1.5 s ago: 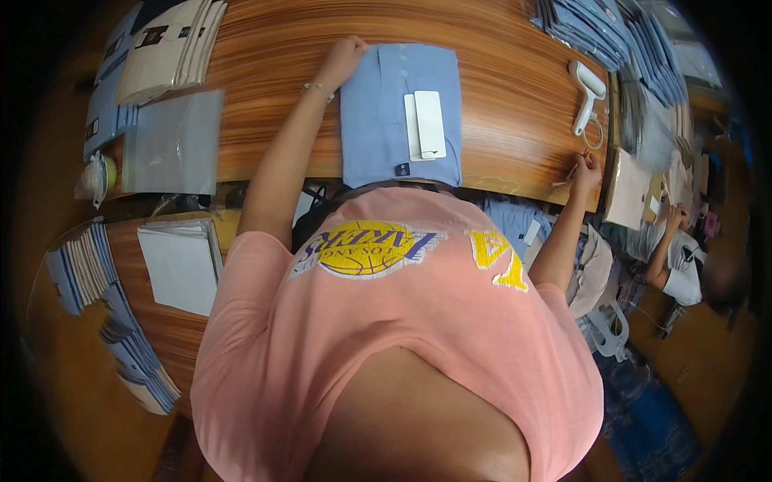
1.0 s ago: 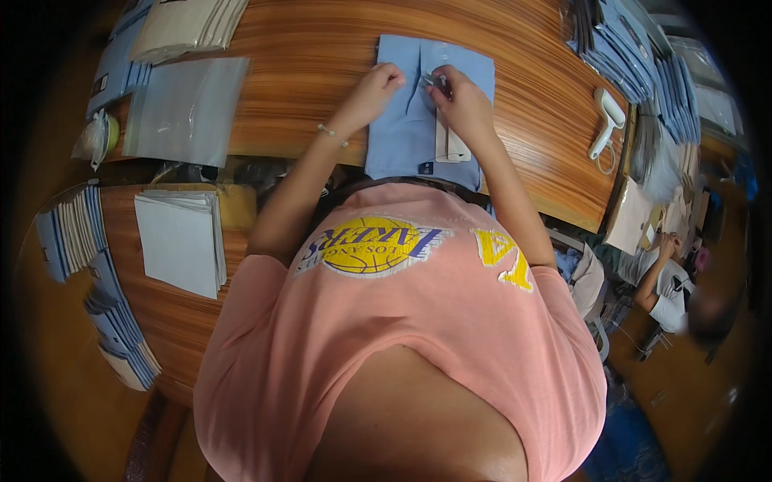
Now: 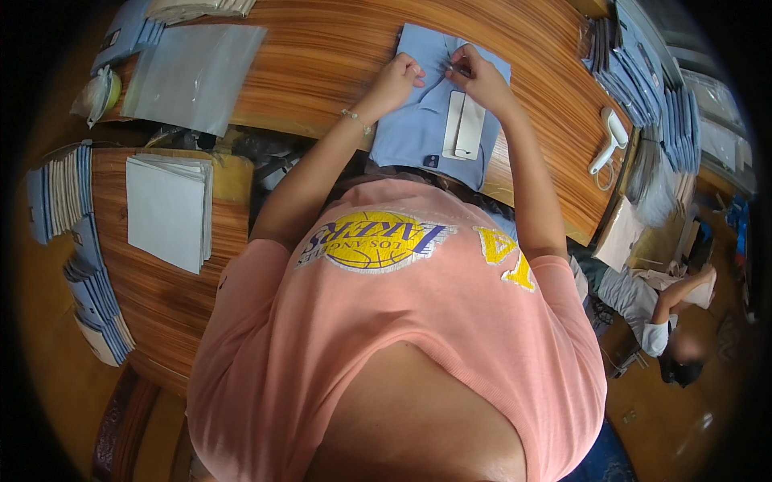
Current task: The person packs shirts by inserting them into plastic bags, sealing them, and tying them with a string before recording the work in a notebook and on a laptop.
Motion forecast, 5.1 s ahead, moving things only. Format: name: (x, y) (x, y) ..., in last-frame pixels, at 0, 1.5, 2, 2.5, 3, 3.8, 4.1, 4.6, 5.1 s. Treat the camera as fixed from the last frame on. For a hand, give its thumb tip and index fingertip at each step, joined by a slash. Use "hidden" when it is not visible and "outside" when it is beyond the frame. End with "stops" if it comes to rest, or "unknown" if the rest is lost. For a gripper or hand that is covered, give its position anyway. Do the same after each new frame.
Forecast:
metal thread snips: (454, 67) (555, 119) (564, 139) stops
navy and white hang tags: (464, 125) (464, 125) (466, 114) (488, 132) (481, 103) (462, 110) (467, 110) (462, 115) (469, 105)
left hand: (418, 64)/(418, 69) (431, 115)/(421, 113) (455, 110)/(444, 93) (475, 114)/(473, 101) (414, 123)/(409, 113) (405, 175)/(416, 163) (415, 172)/(441, 160) (313, 63)/(309, 56) (215, 79)/(215, 83)
right hand: (447, 71)/(452, 61) (550, 112)/(562, 118) (485, 129)/(478, 117) (468, 112)/(452, 104) (484, 126)/(484, 118) (464, 163)/(463, 147) (460, 142)/(462, 120) (474, 111)/(483, 89) (237, 87)/(229, 62)

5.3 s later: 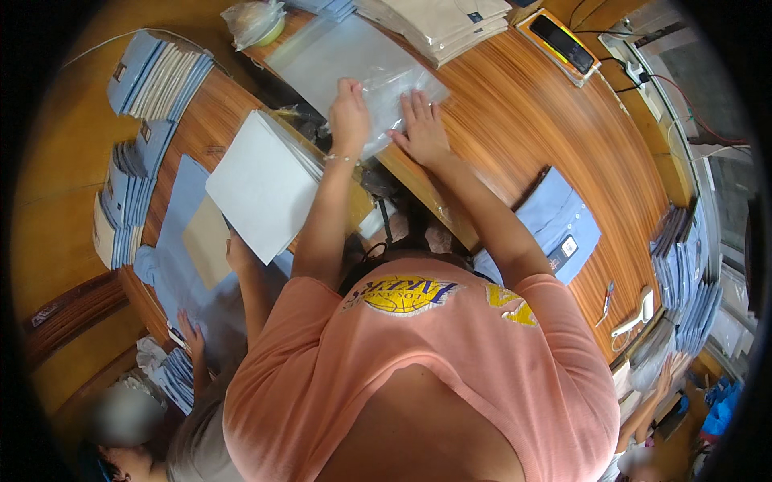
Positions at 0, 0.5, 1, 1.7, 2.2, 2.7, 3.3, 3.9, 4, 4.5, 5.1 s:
folded light blue shirt: (543, 230) (543, 230) (543, 230) (543, 230) (543, 230) (543, 230) (543, 230) (543, 230) (538, 240) (541, 240) (584, 184)
navy and white hang tags: (562, 252) (562, 252) (562, 252) (562, 252) (562, 252) (562, 252) (562, 252) (562, 252) (560, 261) (562, 263) (609, 196)
clear plastic bag: (356, 80) (551, 174) (597, 193) (603, 172) (598, 165) (598, 171) (584, 182) (542, 232) (541, 233) (538, 239) (582, 192)
left hand: (359, 85)/(356, 87) (569, 110)/(588, 140) (578, 188)/(578, 179) (575, 156)/(574, 156) (556, 158)/(556, 146) (541, 177)/(546, 163) (525, 190)/(523, 179) (479, 242)/(479, 231) (482, 237)/(482, 226) (472, 248)/(463, 242) (519, 195)/(530, 163)
right hand: (391, 129)/(404, 95) (516, 153)/(517, 116) (609, 210)/(603, 201) (606, 215)/(603, 210) (592, 208)/(591, 212) (586, 226)/(584, 225) (578, 246)/(575, 239) (528, 301)/(527, 297) (531, 298)/(530, 294) (524, 304)/(522, 302) (567, 253)/(568, 245)

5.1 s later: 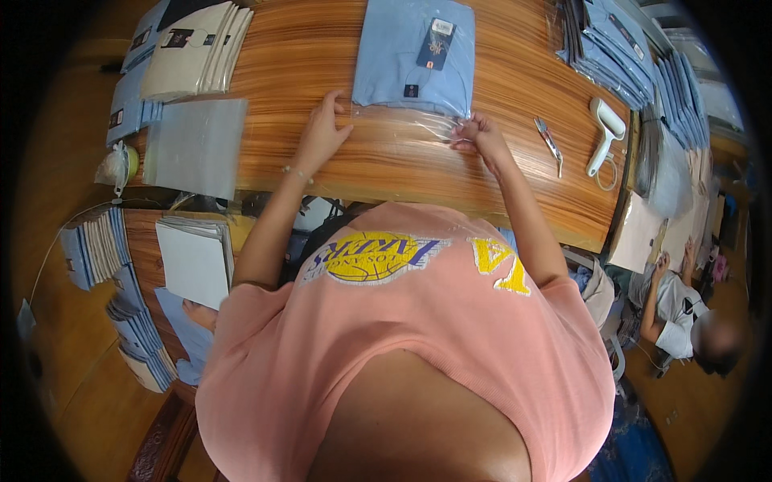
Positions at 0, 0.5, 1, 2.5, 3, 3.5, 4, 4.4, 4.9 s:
folded light blue shirt: (415, 55) (415, 61) (437, 56) (400, 47) (395, 48) (379, 88) stops
clear plastic bag: (414, 64) (411, 67) (431, 58) (423, 56) (422, 55) (422, 71) (422, 74) (419, 81) (416, 84)
left hand: (357, 121)/(342, 88) (421, 139)/(427, 85) (410, 72)/(414, 72) (410, 122)/(407, 98) (419, 125)/(413, 94) (364, 115)/(363, 108) (366, 115)/(372, 110) (363, 126)/(370, 119) (362, 128)/(370, 120)
right hand: (460, 127)/(458, 119) (449, 117)/(443, 119) (454, 100)/(452, 94) (420, 88)/(411, 63) (420, 83)/(416, 56) (369, 135)/(362, 121) (357, 139)/(359, 133) (367, 149)/(367, 143) (364, 152)/(365, 147)

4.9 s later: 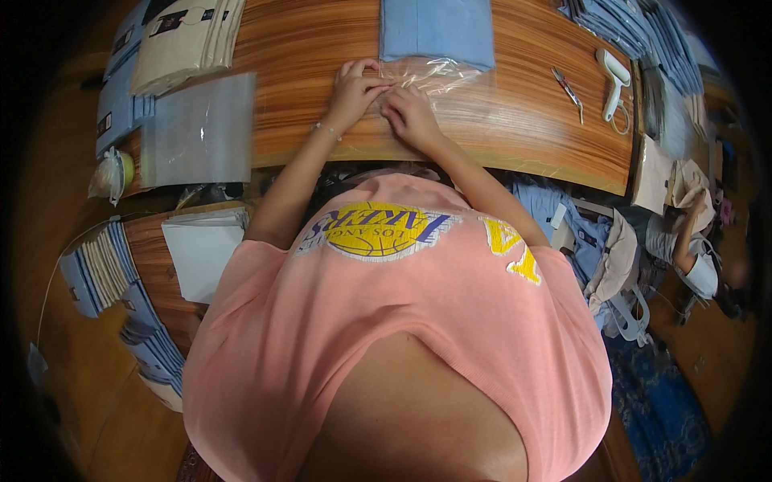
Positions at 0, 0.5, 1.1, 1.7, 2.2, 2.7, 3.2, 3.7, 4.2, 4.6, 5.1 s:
folded light blue shirt: (437, 24) (437, 24) (437, 24) (445, 27) (437, 27) (433, 29) (430, 28) (432, 2) (433, 20) (424, 11) (424, 11)
clear plastic bag: (435, 40) (426, 46) (427, 45) (429, 32) (427, 31) (427, 32) (425, 31) (427, 5) (432, 23) (424, 11) (424, 11)
left hand: (383, 88)/(390, 80) (366, 101)/(376, 98) (363, 95)/(368, 88) (367, 50)/(369, 56) (368, 42)/(366, 50) (374, 45)/(369, 41) (370, 51)/(365, 31) (386, 50)/(380, 17) outside outside (418, 1)/outside
right hand: (390, 112)/(391, 106) (545, 206)/(555, 194) (480, 105)/(480, 99) (480, 57)/(479, 63) (481, 51)/(477, 54) (477, 54)/(479, 50) (474, 57)/(480, 40) (475, 47)/(472, 30) outside outside (421, 0)/outside

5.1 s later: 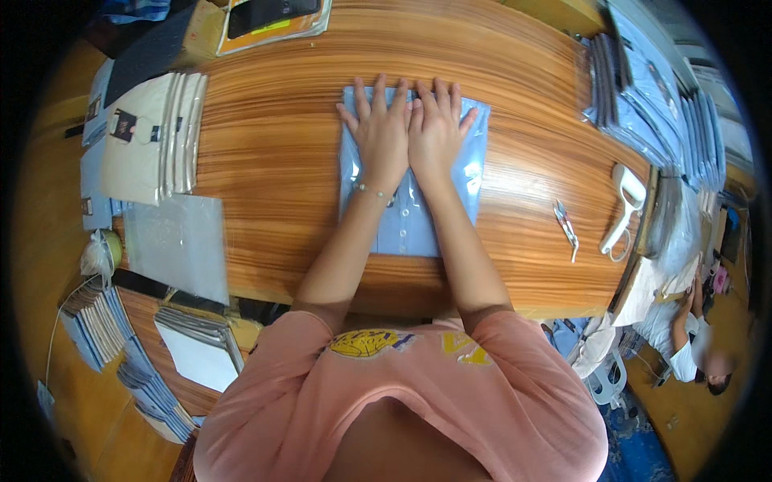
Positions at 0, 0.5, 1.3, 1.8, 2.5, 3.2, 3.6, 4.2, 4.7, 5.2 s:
white fabric string: hidden hidden hidden hidden hidden hidden hidden (186, 295) (147, 354) (190, 349)
left hand: (410, 105)/(403, 80) (399, 138)/(378, 92) (428, 194)/(390, 129) outside outside (155, 262)/(150, 262) (205, 286)/(204, 282) (186, 291)/(185, 292) (128, 354)/(130, 342) (116, 381)/(123, 359)
right hand: (415, 105)/(420, 85) (414, 128)/(433, 92) (514, 211)/(534, 179) (470, 153)/(493, 117) (482, 128)/(498, 107) (411, 177)/(425, 137) (387, 177)/(388, 139) unknown

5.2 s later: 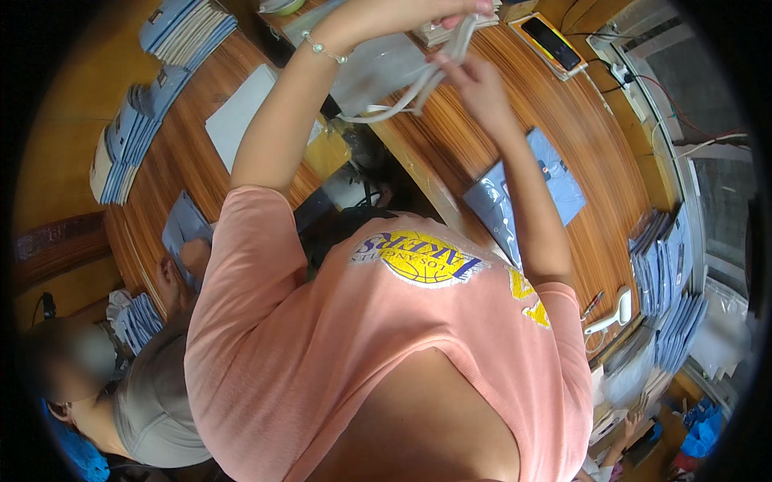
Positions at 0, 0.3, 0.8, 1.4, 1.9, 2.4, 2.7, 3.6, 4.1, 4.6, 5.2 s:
metal thread snips: (592, 306) (592, 306) (592, 306) (592, 306) (596, 307) (602, 278) (443, 163) (414, 136) (417, 143) (501, 178) (596, 302)
white fabric string: (434, 72) (520, 51) (536, 115) (470, 135) (467, 127) (458, 123) (463, 121) (456, 126) (461, 127) (466, 135) (466, 135)
left hand: (490, 9)/(486, 17) (506, 16)/(504, 24) (468, 33)/(457, 30) (419, 86)/(405, 79) (424, 77)/(408, 82) (406, 84)/(394, 91) (416, 88)/(404, 97) (407, 103)/(393, 116) (400, 108)/(382, 120) (411, 117)/(414, 89) (503, 206)/(523, 181)
right hand: (442, 58)/(436, 59) (548, 102)/(548, 83) (611, 227)/(606, 221) (558, 250)/(557, 251) (590, 310)/(593, 312) (593, 265)/(603, 264) (449, 136)/(434, 140) (424, 106)/(410, 115) (424, 107)/(413, 115) (509, 152)/(503, 152) (568, 261)/(576, 258)

